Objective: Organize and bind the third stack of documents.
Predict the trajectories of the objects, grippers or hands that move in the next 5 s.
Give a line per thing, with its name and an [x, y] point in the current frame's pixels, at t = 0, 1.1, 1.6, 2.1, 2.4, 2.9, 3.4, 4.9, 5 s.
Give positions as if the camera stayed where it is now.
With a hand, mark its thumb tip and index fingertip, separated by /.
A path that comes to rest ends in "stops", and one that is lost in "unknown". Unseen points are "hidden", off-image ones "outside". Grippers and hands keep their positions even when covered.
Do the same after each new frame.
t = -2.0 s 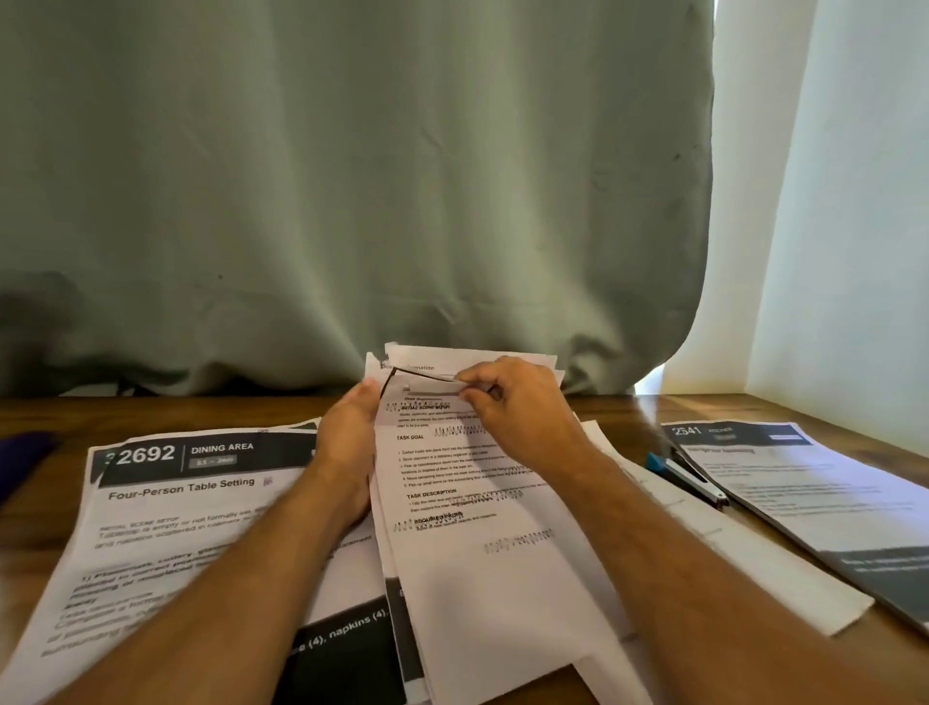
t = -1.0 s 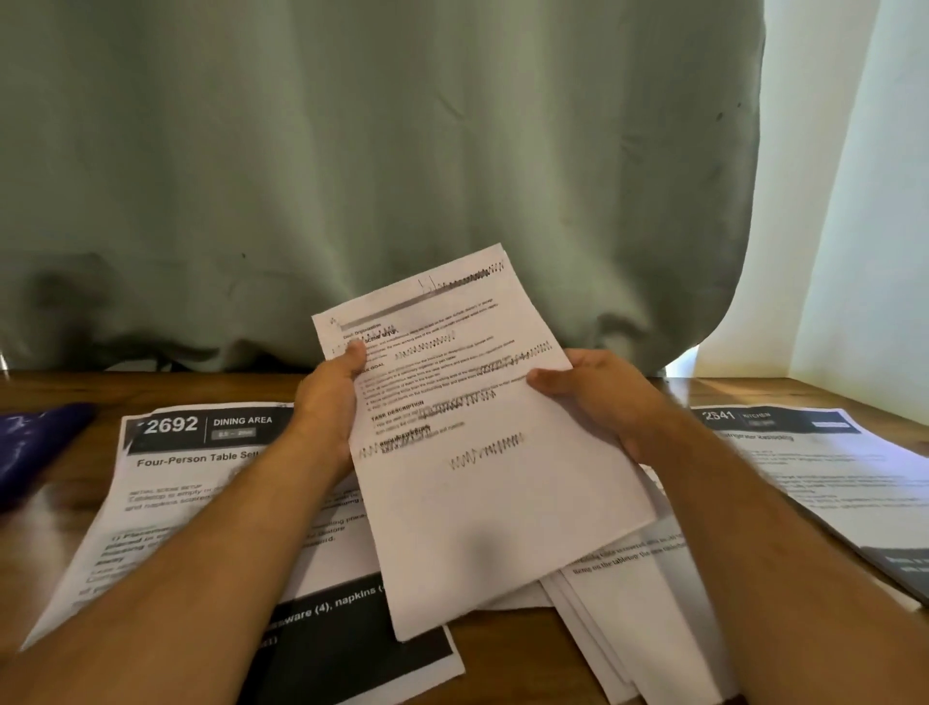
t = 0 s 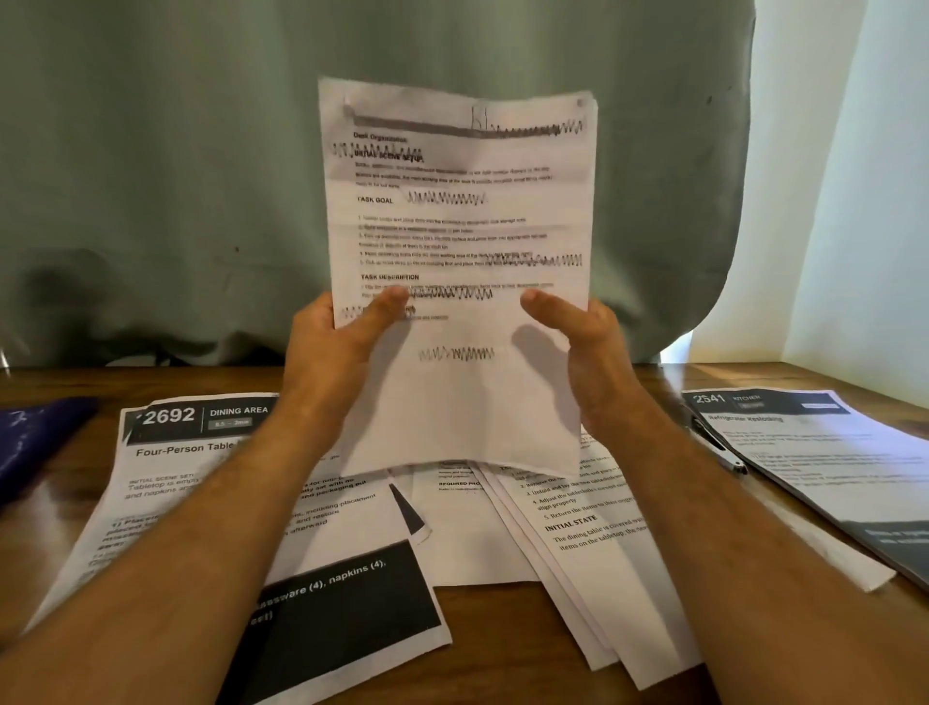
white document with scribbled-out text: [457, 283] [460, 291] [482, 411] [452, 480] [466, 494] [474, 494] [556, 500] [593, 540] [592, 541]
blue and silver stapler: [717, 448] [717, 448] hidden hidden hidden hidden hidden [700, 446] [700, 438]
left hand: [403, 290]/[396, 278] [414, 325]/[406, 305] [427, 409]/[436, 403] [372, 380]/[377, 386] [382, 368]/[399, 389] [368, 347]/[381, 356] [561, 331]/[566, 255] [622, 390]/[625, 392] [623, 392]/[625, 393]
right hand: [516, 305]/[512, 285] [518, 307]/[528, 289] [562, 351]/[558, 358] [523, 389]/[512, 395] [546, 366]/[532, 373] [544, 361]/[536, 365] [628, 364]/[607, 372] [670, 439]/[722, 422] [672, 427]/[719, 418]

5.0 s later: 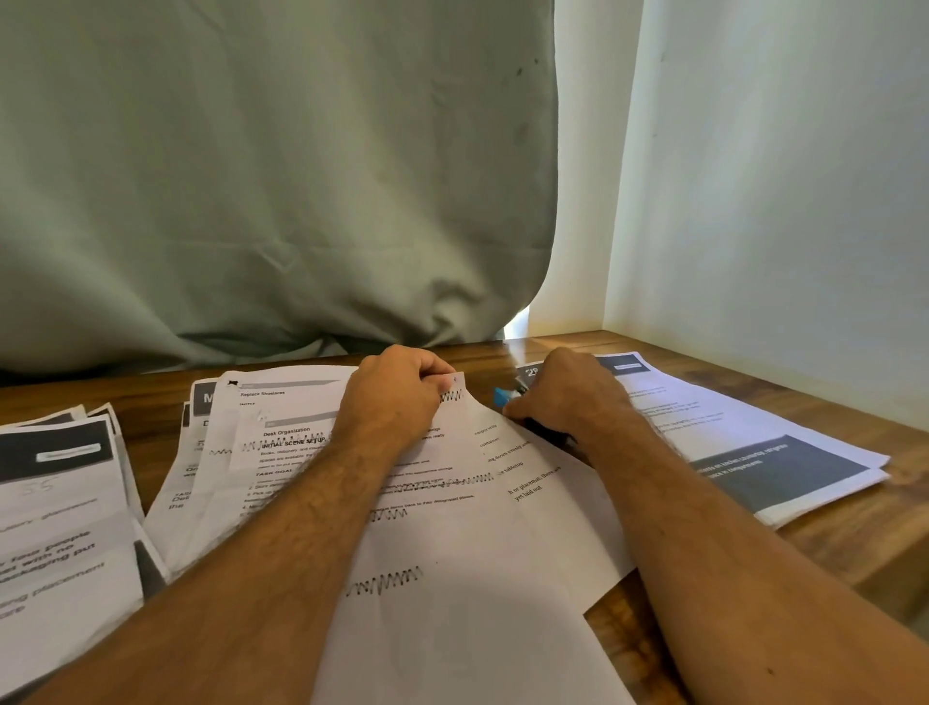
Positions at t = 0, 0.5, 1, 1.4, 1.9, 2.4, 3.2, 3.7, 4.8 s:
white document with scribbled-out text: [428, 541] [422, 538] [421, 539] [422, 538] [425, 540] [424, 537] [394, 519] [417, 399] [766, 374]
blue and silver stapler: [530, 411] [493, 373] [484, 391] [472, 391] [471, 392] [496, 370] hidden hidden hidden
left hand: [450, 374]/[454, 374] [446, 369]/[445, 361] [445, 368]/[447, 357] [449, 378]/[445, 360] [450, 381]/[451, 362] [442, 374]/[445, 358] [401, 299]/[399, 305] [372, 338]/[298, 302] [642, 385]/[646, 362]
right hand: [503, 404]/[544, 389] [480, 387]/[484, 354] [453, 412]/[471, 382] [440, 413]/[450, 380] [442, 410]/[447, 380] [475, 384]/[482, 365] [428, 389]/[438, 413] [486, 367]/[474, 360] [781, 338]/[770, 311]

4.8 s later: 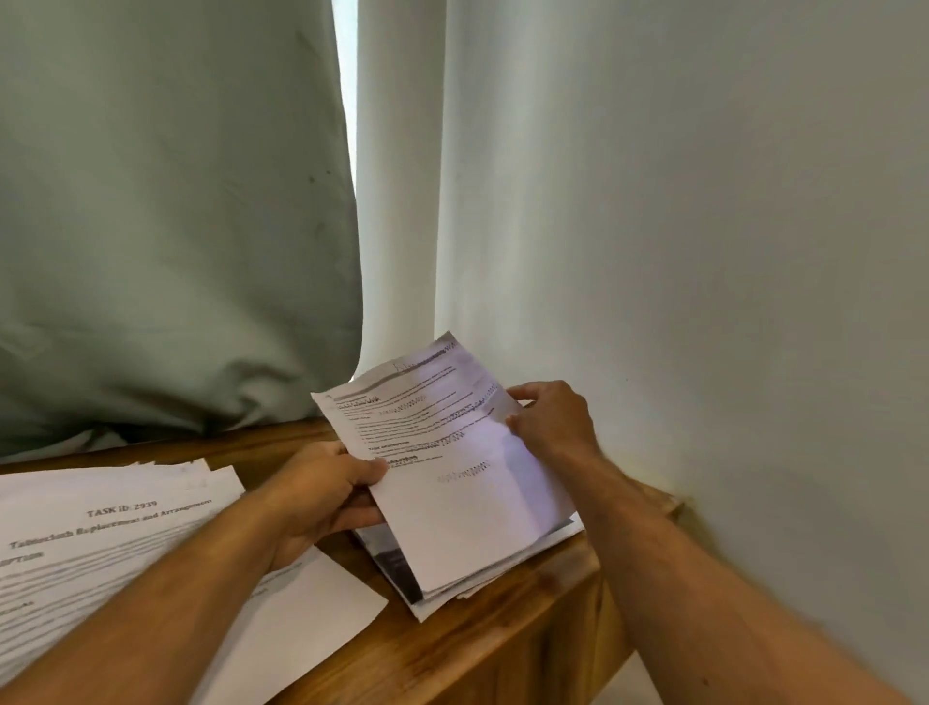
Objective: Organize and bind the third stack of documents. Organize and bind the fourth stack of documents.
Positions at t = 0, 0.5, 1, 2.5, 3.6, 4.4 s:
white document with scribbled-out text: [453, 458] [444, 503] [407, 507] [45, 584] stops
white tablecloth task sheets: [116, 560] [116, 560] [116, 560] outside outside outside
left hand: [378, 470]/[387, 448] [388, 504]/[393, 487] [358, 507]/[350, 489] [17, 582]/outside outside outside
right hand: [511, 416]/[507, 392] [513, 466]/[511, 447] [486, 475]/[489, 458] [127, 501]/[120, 495] [86, 551]/[50, 503] [71, 528]/[72, 498]

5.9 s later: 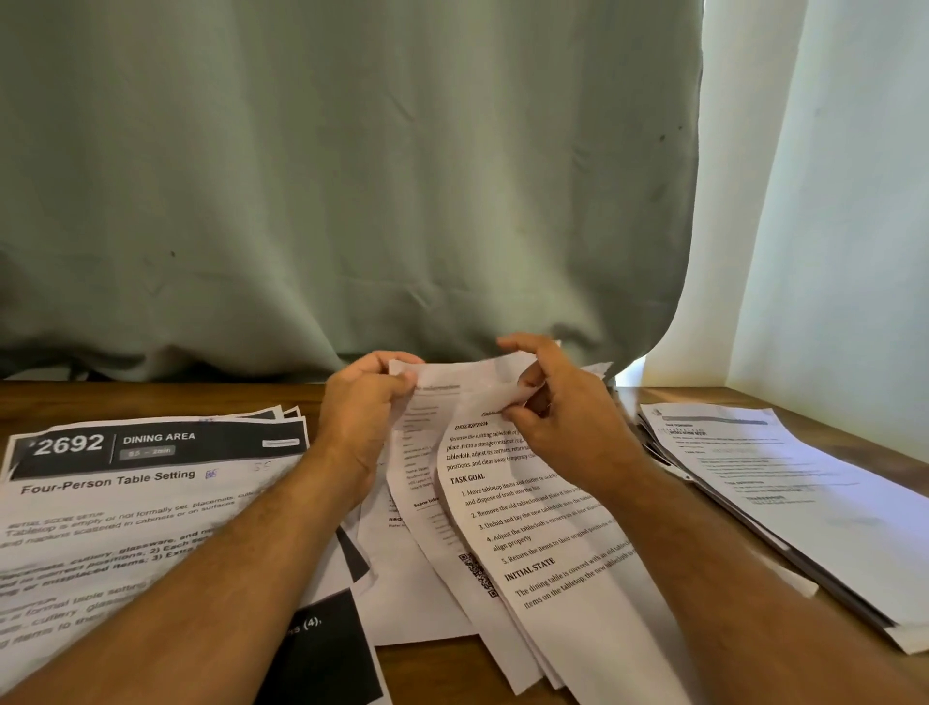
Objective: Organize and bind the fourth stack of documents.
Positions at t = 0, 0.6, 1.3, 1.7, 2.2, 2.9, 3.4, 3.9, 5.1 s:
sheet headed 2437 Kitchen: hidden hidden hidden hidden hidden [434, 427] [385, 409] [407, 383] [411, 384]
white tablecloth task sheets: [566, 545] [585, 562] [572, 555] [582, 556] [577, 558] [568, 551] [528, 536] [512, 538] [524, 540]
left hand: [411, 382]/[427, 375] [414, 439]/[381, 406] [436, 399]/[435, 421] [433, 461]/[383, 426] [398, 424]/[359, 381] [415, 443]/[382, 438] [409, 414]/[379, 405] [412, 394]/[411, 400] [424, 406]/[431, 408]
right hand: [505, 411]/[491, 361] [519, 488]/[499, 488] [513, 480]/[508, 466] [531, 509]/[531, 500] [515, 495]/[514, 480] [518, 499]/[522, 489] [505, 411]/[505, 408] [466, 406]/[453, 388] [450, 404]/[441, 396]

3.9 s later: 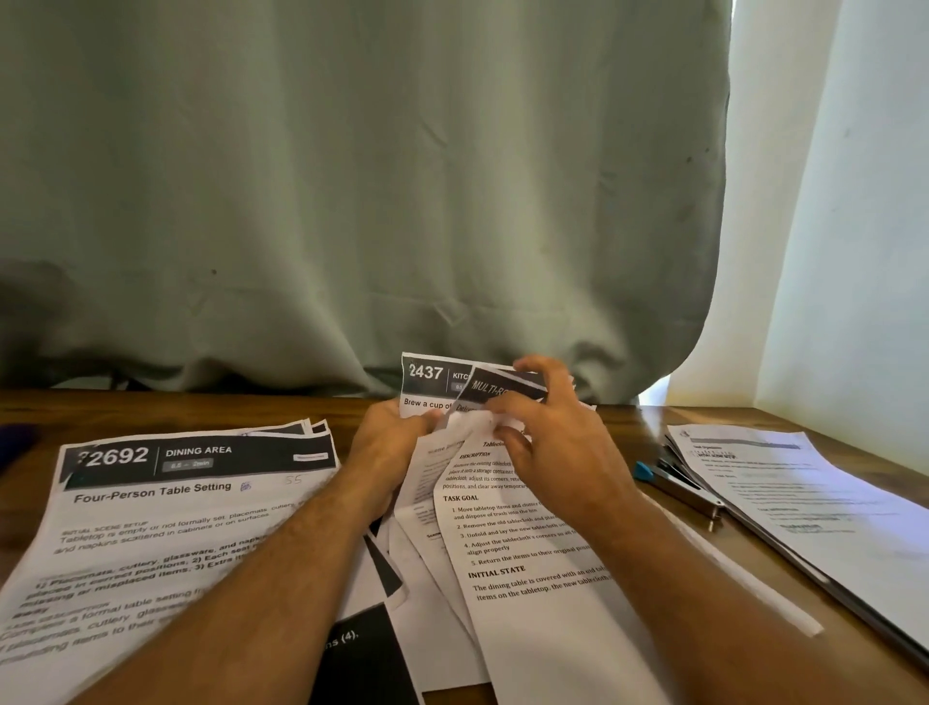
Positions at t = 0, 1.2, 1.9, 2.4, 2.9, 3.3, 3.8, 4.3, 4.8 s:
sheet headed 2437 Kitchen: [436, 400] [440, 401] [478, 392] [456, 256] [360, 333] [341, 537] [328, 563] [314, 587] [307, 594]
white tablecloth task sheets: [544, 560] [557, 562] [546, 566] [565, 535] stops
sheet headed 2692 Dining Area: [181, 552] [181, 552] [181, 552] [181, 552] [181, 552] [181, 552] [181, 552] [181, 552] [101, 581]
left hand: [441, 411]/[439, 416] [453, 424]/[459, 425] [438, 376]/[431, 370] [392, 164]/[377, 167] [234, 278]/[227, 267] [247, 466]/[235, 445] [273, 485]/[281, 434] [190, 430]/[181, 401] [191, 431]/[180, 424]
right hand: [496, 425]/[484, 407] [480, 423]/[470, 414] [487, 416]/[477, 403] [480, 447]/[475, 380] [530, 396]/[520, 380] [472, 439]/[476, 459] [302, 425]/[300, 359] [326, 488]/[324, 480] [306, 498]/[306, 491]

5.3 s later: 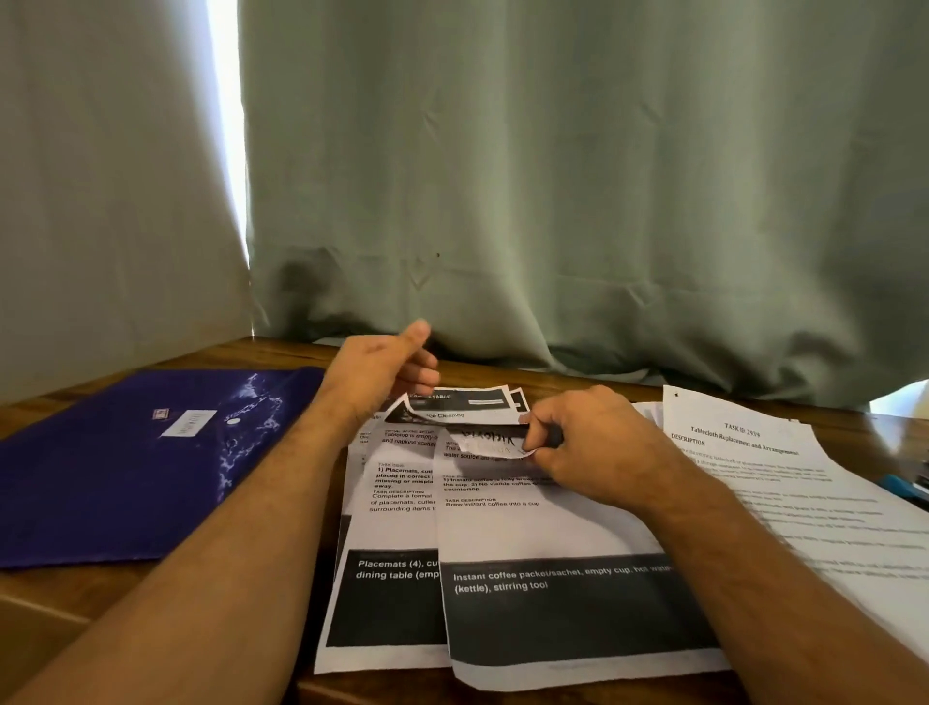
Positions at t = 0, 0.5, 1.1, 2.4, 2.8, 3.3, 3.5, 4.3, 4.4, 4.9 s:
sheet headed 2437 Kitchen: [552, 541] [545, 546] [542, 567] [534, 575] [531, 575] [529, 573] [529, 569] [582, 519] [592, 507] [728, 350]
sheet headed 1226 Dining Area: hidden hidden hidden hidden [469, 402] [461, 384] [466, 374] [489, 107] [505, 87] [522, 273]
sheet headed 2692 Dining Area: [399, 509] [398, 509] [393, 521] [404, 531] [403, 533] [399, 530] [399, 529] [421, 506] stops
left hand: [434, 347]/[430, 374] [406, 377]/[397, 354] [425, 392]/[421, 386] [446, 383]/[457, 402] [417, 396]/[416, 383] [405, 354]/[400, 351] [400, 338]/[402, 340] outside outside [508, 147]/[515, 141]
right hand: [531, 459]/[528, 463] [533, 456]/[524, 459] [512, 478]/[498, 471] [501, 454]/[489, 455] [500, 458]/[484, 454] [495, 453]/[479, 447] [496, 447]/[481, 440] [591, 375]/[577, 373] [630, 347]/[617, 342] [796, 74]/[763, 62]

